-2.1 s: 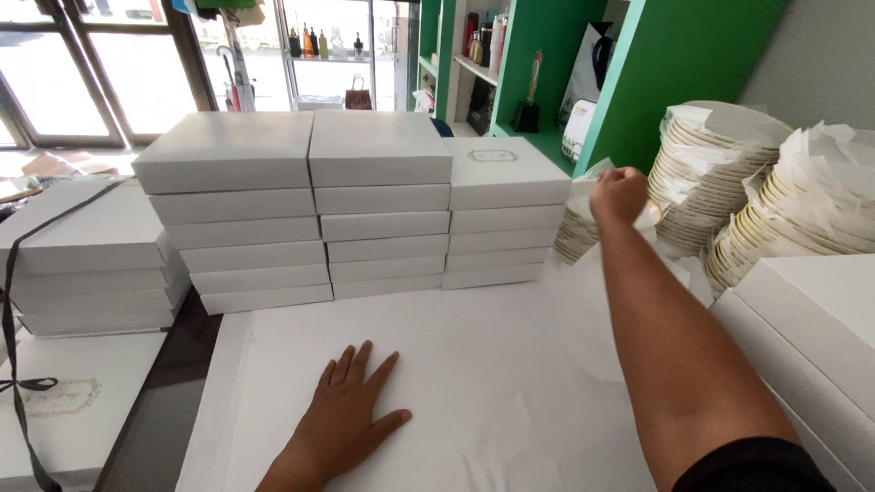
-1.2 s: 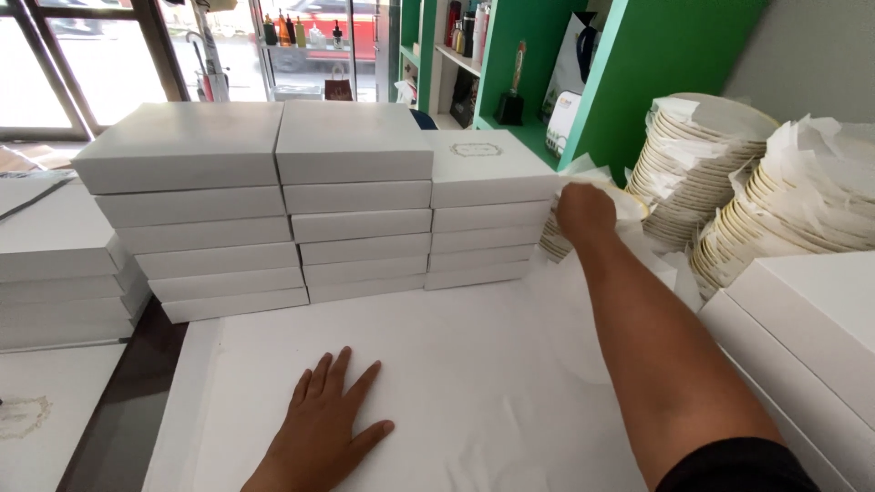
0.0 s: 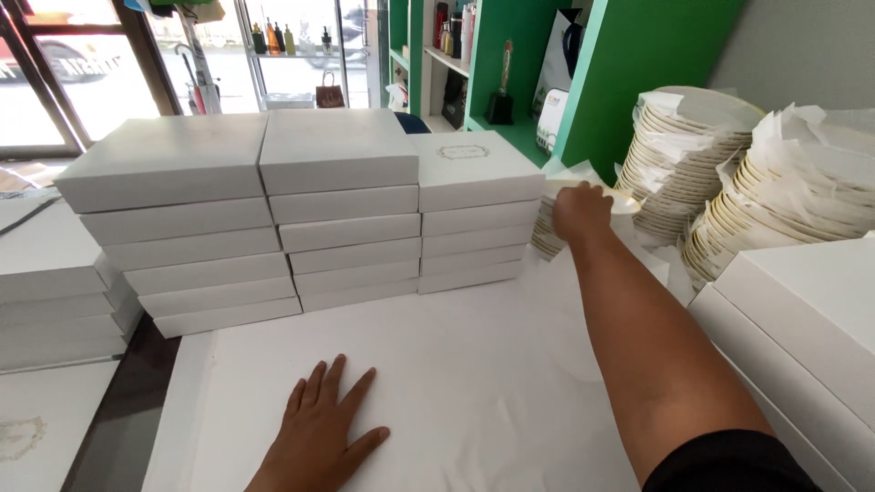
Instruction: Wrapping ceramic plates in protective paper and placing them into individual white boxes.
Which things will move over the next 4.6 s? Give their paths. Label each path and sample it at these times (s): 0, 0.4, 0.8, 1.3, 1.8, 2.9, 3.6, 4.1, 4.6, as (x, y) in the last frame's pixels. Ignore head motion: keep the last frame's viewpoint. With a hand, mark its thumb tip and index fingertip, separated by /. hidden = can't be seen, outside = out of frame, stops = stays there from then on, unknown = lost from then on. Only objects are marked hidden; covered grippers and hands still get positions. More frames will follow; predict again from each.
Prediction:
white plate with yellow rim: (602, 201) (572, 178) (620, 137) (539, 163) (411, 489) outside (460, 332) (524, 265) (514, 274)
thin white protective paper sheet: hidden (560, 160) (615, 125) (517, 119) (322, 484) outside outside (224, 347) outside
left hand: (383, 429)/(371, 371) (385, 428)/(372, 372) (387, 428)/(374, 371) (375, 405)/(365, 357) (297, 375)/(364, 418) (327, 480)/(286, 490) outside/(312, 472) (95, 361)/(136, 337) (369, 463)/(373, 458)
right hand: (560, 219)/(568, 204) (555, 198)/(580, 189) (595, 154)/(607, 163) (520, 239)/(534, 180) outside (470, 449)/(511, 441) (525, 332)/(518, 362) (565, 315)/(546, 325) (562, 309)/(542, 318)

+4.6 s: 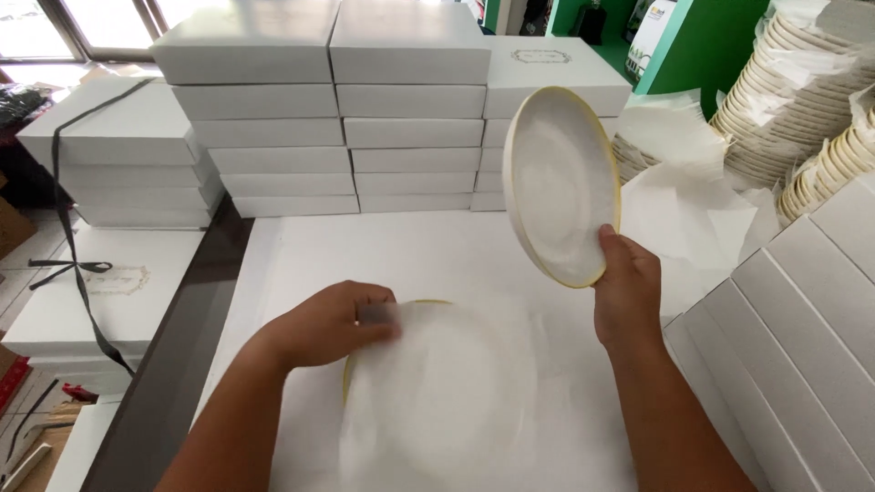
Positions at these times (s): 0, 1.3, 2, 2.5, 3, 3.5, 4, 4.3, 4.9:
white plate with yellow rim: (563, 187) (454, 303) (434, 303) (421, 316) (446, 311) (475, 302) (449, 346) (451, 349) (424, 386)
thin white protective paper sheet: (437, 394) (432, 419) (441, 406) (426, 423) (426, 422) (430, 416) (425, 451) (412, 452) (398, 490)
left hand: (396, 334)/(401, 333) (356, 447)/(380, 444) (421, 453)/(420, 442) (364, 465)/(373, 471) (347, 476)/(347, 480) (379, 487)/outside (362, 478)/(372, 482) (347, 483)/(366, 483) outside
right hand: (610, 231)/(586, 239) (519, 277)/(551, 312) (482, 303)/(477, 333) (482, 307)/(473, 338) (507, 289)/(494, 320) (537, 274)/(542, 317) (513, 301)/(550, 330) (514, 302)/(555, 328) (484, 326)/(526, 345)

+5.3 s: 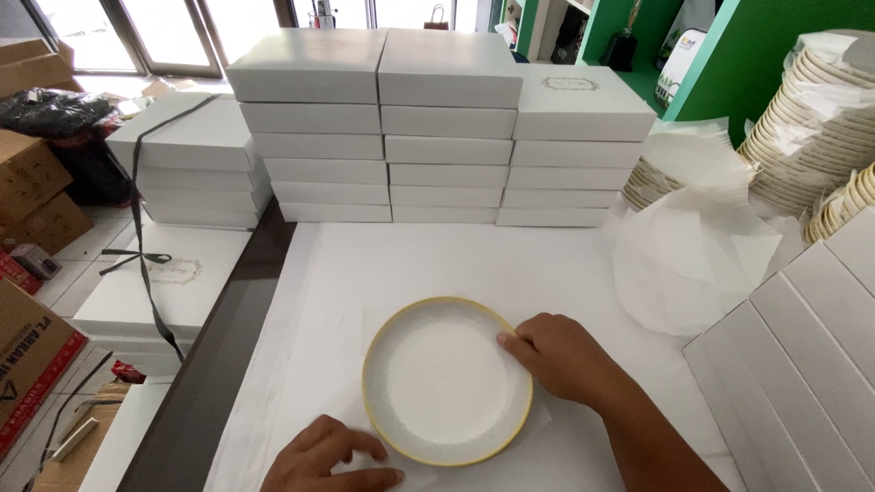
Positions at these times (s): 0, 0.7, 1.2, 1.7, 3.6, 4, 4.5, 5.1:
thin white protective paper sheet: (417, 471) (534, 430) (535, 431) (535, 433) hidden hidden hidden hidden
white box with gold emblem: (167, 277) (167, 277) (167, 277) (167, 277) (167, 277) (167, 277) (169, 269) (64, 284)
black strap tied in a bow: (141, 254) (141, 254) (141, 254) (141, 254) (141, 254) (93, 248) (103, 244) (103, 244)
left hand: (391, 482)/(399, 474) (387, 464)/(400, 455) (485, 322)/(496, 312) (492, 309)/(500, 316) (271, 256)/(280, 248) (156, 299)/(139, 287) (99, 293)/(70, 301) outside/(7, 277)
right hand: (504, 337)/(545, 348) (524, 407)/(556, 426) (535, 407)/(558, 425) (546, 405)/(568, 430) (597, 340)/(560, 351) unknown

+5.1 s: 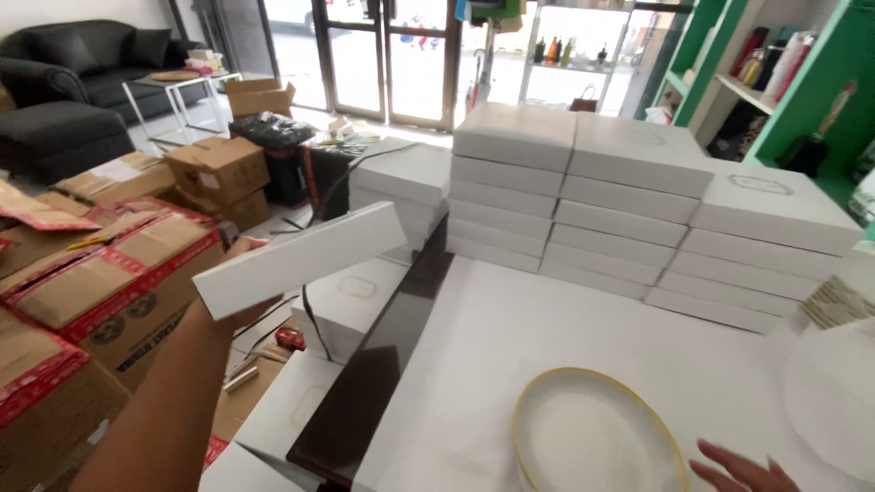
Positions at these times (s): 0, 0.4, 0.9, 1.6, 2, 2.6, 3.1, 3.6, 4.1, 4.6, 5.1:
white box with gold emblem: (301, 260) (579, 302) (614, 306) (631, 338) (630, 334) (633, 318) (638, 323) (623, 336) (631, 322) (613, 305) (621, 310)
left hand: (271, 238)/(279, 246) (499, 243)/(499, 261) (607, 300)/(573, 272) (624, 354)/(603, 302) (606, 341)/(602, 303) (584, 283)/(588, 287) (580, 279)/(590, 292) (554, 286)/(560, 306) (563, 277)/(561, 305) (539, 262)/(548, 285) (580, 312)/(554, 275)
right hand: (726, 472)/(691, 447) (610, 361)/(636, 295) (666, 345)/(689, 301) (647, 364)/(668, 328) (669, 356)/(669, 329) (718, 347)/(721, 326) (741, 312)/(725, 333) (716, 317)/(714, 322) (696, 343)/(747, 307) (740, 327)/(741, 304) (725, 318)/(716, 315)

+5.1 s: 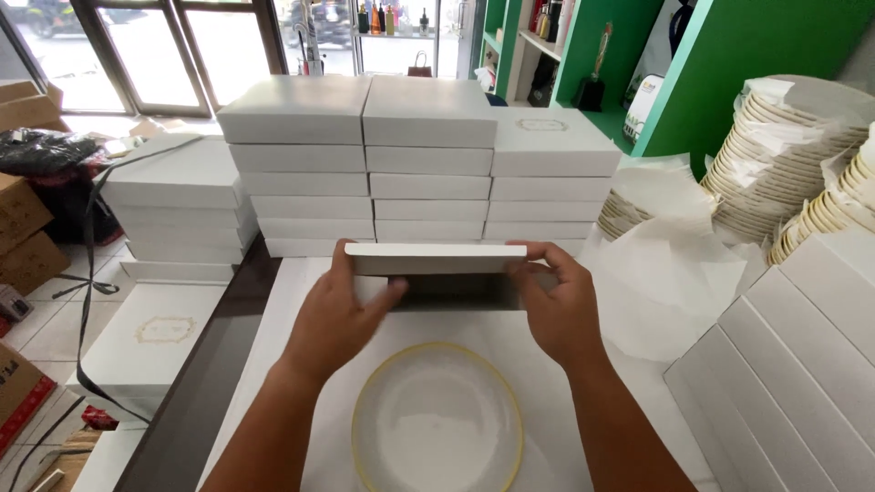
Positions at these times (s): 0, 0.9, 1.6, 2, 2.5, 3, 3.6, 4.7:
white plate with yellow rim: (437, 424) (437, 424) (437, 424) (455, 418) (468, 404) (518, 431) (601, 387) hidden
thin white protective paper sheet: hidden hidden hidden hidden (511, 482) (545, 472) (589, 459) hidden
white box with gold emblem: (440, 276) (480, 293) (471, 276) (470, 280) (466, 282) (469, 287) (488, 311) (559, 343)
left hand: (393, 292)/(363, 260) (383, 322)/(429, 320) (403, 322)/(439, 280) (402, 322)/(437, 284) (402, 323)/(433, 282) (422, 343)/(455, 306) (508, 440)/(494, 386) (497, 378)/(530, 354)
right hand: (512, 262)/(507, 261) (552, 246)/(549, 240) (518, 392)/(552, 403) (528, 411)/(514, 385) (523, 439)/(532, 436) (588, 454)/(581, 440) (632, 426)/(641, 432) (592, 371)/(572, 374)

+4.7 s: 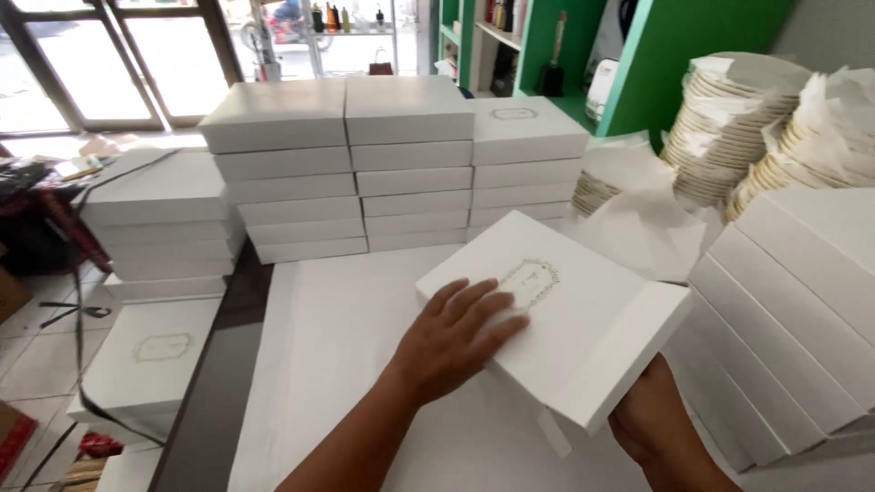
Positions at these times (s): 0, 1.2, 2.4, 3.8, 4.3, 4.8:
white box with gold emblem: (547, 312) (450, 305) (459, 314) (461, 320) (488, 399) (513, 352)
left hand: (494, 352)/(522, 324) (433, 317)/(416, 286) (363, 283)/(349, 241) (435, 315)/(424, 298) (467, 481)/(475, 417) (466, 485)/(477, 442)
right hand: (578, 332)/(562, 338) (478, 322)/(499, 302) (553, 279)/(550, 232) (516, 299)/(517, 286) (597, 386)/(551, 383) (596, 400)/(589, 410)

